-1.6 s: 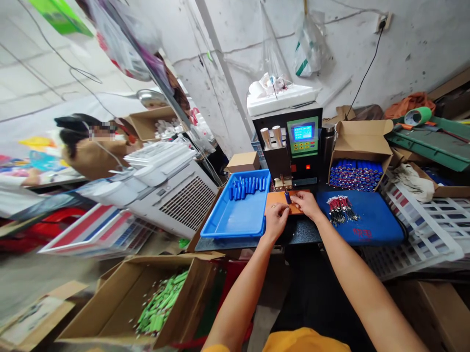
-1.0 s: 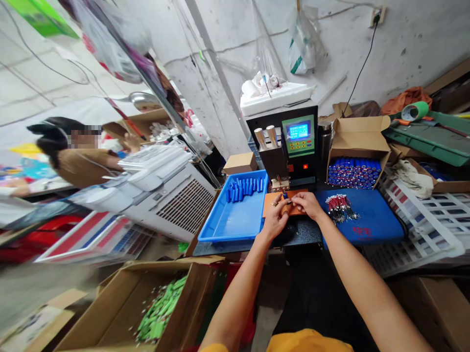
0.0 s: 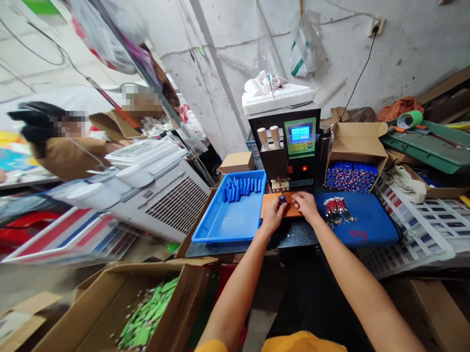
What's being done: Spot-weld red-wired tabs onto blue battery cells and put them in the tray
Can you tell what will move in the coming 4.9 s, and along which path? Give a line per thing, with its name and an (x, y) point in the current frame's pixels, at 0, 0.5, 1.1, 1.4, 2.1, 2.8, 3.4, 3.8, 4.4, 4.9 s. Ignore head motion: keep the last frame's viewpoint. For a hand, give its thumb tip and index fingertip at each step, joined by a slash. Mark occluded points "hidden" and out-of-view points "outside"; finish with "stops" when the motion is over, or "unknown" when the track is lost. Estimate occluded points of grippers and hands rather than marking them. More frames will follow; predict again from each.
blue battery cell: (282, 199) (282, 198) (282, 197) (282, 197) (283, 199) (333, 169) (334, 167) hidden hidden hidden
left hand: (286, 203)/(286, 204) (286, 201)/(286, 201) (285, 201)/(285, 202) (284, 201)/(285, 201) (288, 204)/(287, 202) (338, 174)/(335, 177) (336, 169)/(334, 168) (333, 179)/(330, 166) (334, 214)/(335, 200) (312, 232)/(314, 230)
right hand: (291, 194)/(294, 201) (287, 192)/(289, 198) (284, 192)/(286, 198) (284, 192)/(286, 197) (321, 194)/(320, 201) (371, 205)/(367, 211) (373, 206)/(368, 211) (373, 206)/(368, 212) (370, 206)/(366, 211) (346, 198)/(349, 204)

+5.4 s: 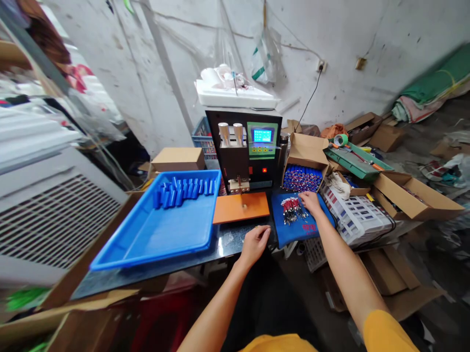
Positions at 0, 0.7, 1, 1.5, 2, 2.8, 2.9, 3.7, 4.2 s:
blue battery cell: hidden hidden hidden hidden (170, 190) (219, 200) (221, 200) (241, 199) (240, 197)
red-wired metal tab: (301, 200) (286, 208) (267, 216) (248, 217) (245, 204) (251, 203) (251, 203) (247, 196) (244, 195)
left hand: (269, 230)/(272, 229) (274, 223)/(273, 218) (264, 220)/(265, 220) (246, 219)/(247, 221) (184, 201)/(180, 190) unknown
right hand: (299, 194)/(301, 199) (287, 198)/(290, 204) (267, 207)/(269, 212) (250, 215)/(253, 218) (244, 205)/(246, 208) (252, 199)/(253, 203) (252, 199)/(253, 203) (248, 193)/(250, 196) (245, 193)/(245, 196)

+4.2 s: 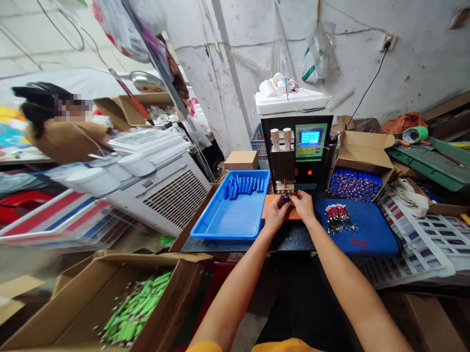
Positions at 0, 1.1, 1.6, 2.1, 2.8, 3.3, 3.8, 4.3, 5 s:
blue battery cell: (286, 198) (285, 199) (285, 199) (285, 199) (285, 199) (285, 200) (289, 202) (290, 206) (292, 209)
red-wired metal tab: (289, 197) (289, 196) (289, 197) (289, 197) (288, 197) (289, 198) (296, 205) (292, 213) (295, 219)
left hand: (290, 203)/(290, 197) (290, 203)/(289, 196) (289, 203)/(289, 196) (290, 203)/(290, 197) (289, 203)/(290, 198) (290, 203)/(290, 198) (292, 206)/(290, 205) (292, 211)/(291, 207) (293, 223)/(293, 220)
right hand: (290, 195)/(290, 197) (289, 195)/(289, 197) (289, 195)/(289, 197) (289, 195)/(289, 197) (289, 195)/(289, 197) (291, 196)/(291, 198) (309, 208)/(309, 211) (288, 214)/(294, 220) (293, 211)/(297, 217)

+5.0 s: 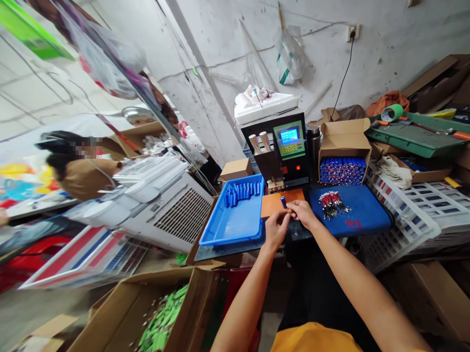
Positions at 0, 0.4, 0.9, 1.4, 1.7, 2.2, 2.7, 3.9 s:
red-wired metal tab: (288, 211) (288, 212) (289, 207) (287, 203) (286, 198) (282, 194) (280, 194) hidden
left hand: (287, 214)/(287, 213) (286, 213)/(286, 216) (285, 217)/(289, 204) (284, 204)/(285, 202) (283, 201)/(284, 200) (282, 200)/(284, 196) stops
right hand: (285, 204)/(290, 209) (285, 207)/(289, 210) (289, 205)/(293, 209) (288, 198)/(292, 204) (285, 194)/(290, 200) (282, 189)/(287, 195) (278, 191)/(281, 195) unknown

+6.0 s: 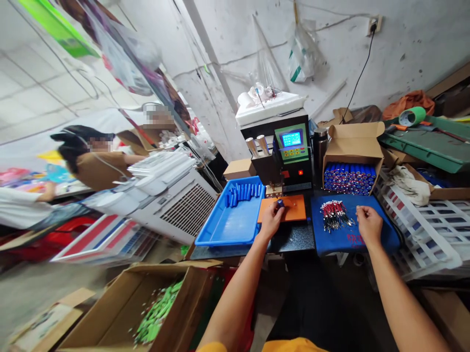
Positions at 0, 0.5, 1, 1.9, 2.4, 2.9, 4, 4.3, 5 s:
blue battery cell: (280, 203) (278, 202) (278, 202) (279, 202) (283, 202) (319, 180) (330, 170) hidden hidden
red-wired metal tab: (289, 206) (288, 204) (287, 203) (288, 203) (289, 203) (327, 190) hidden hidden hidden
left hand: (283, 208)/(283, 206) (282, 207)/(283, 206) (282, 206)/(283, 206) (282, 206)/(283, 206) (286, 209)/(286, 208) (327, 182)/(325, 182) (327, 165)/(327, 171) (329, 176)/(328, 179) (296, 245)/(297, 241)

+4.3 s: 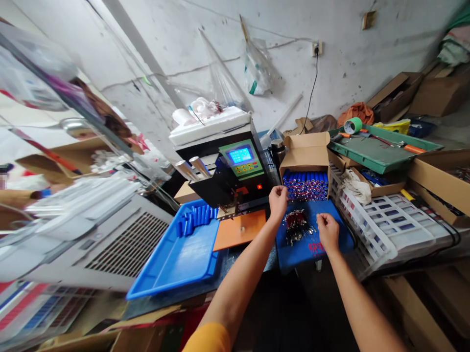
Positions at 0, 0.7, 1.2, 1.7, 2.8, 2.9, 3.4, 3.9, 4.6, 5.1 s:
red-wired metal tab: hidden hidden hidden hidden (296, 213) (297, 209) (283, 224) (239, 252) (223, 252) (233, 238)
left hand: (285, 188)/(285, 190) (255, 270)/(257, 265) (250, 268)/(255, 264) (250, 267)/(256, 263) (250, 266)/(254, 262) (250, 265)/(254, 262) (244, 262)/(249, 255) (238, 259)/(244, 259) (214, 253)/(218, 255) (188, 231)/(181, 229)
right hand: (318, 215)/(317, 219) (310, 212)/(310, 215) (285, 183)/(284, 173) (283, 183)/(282, 171) (292, 203)/(295, 203) (292, 200)/(297, 199) (276, 213)/(283, 212) (237, 245)/(246, 243) (220, 251)/(231, 251) (230, 232)/(237, 233)

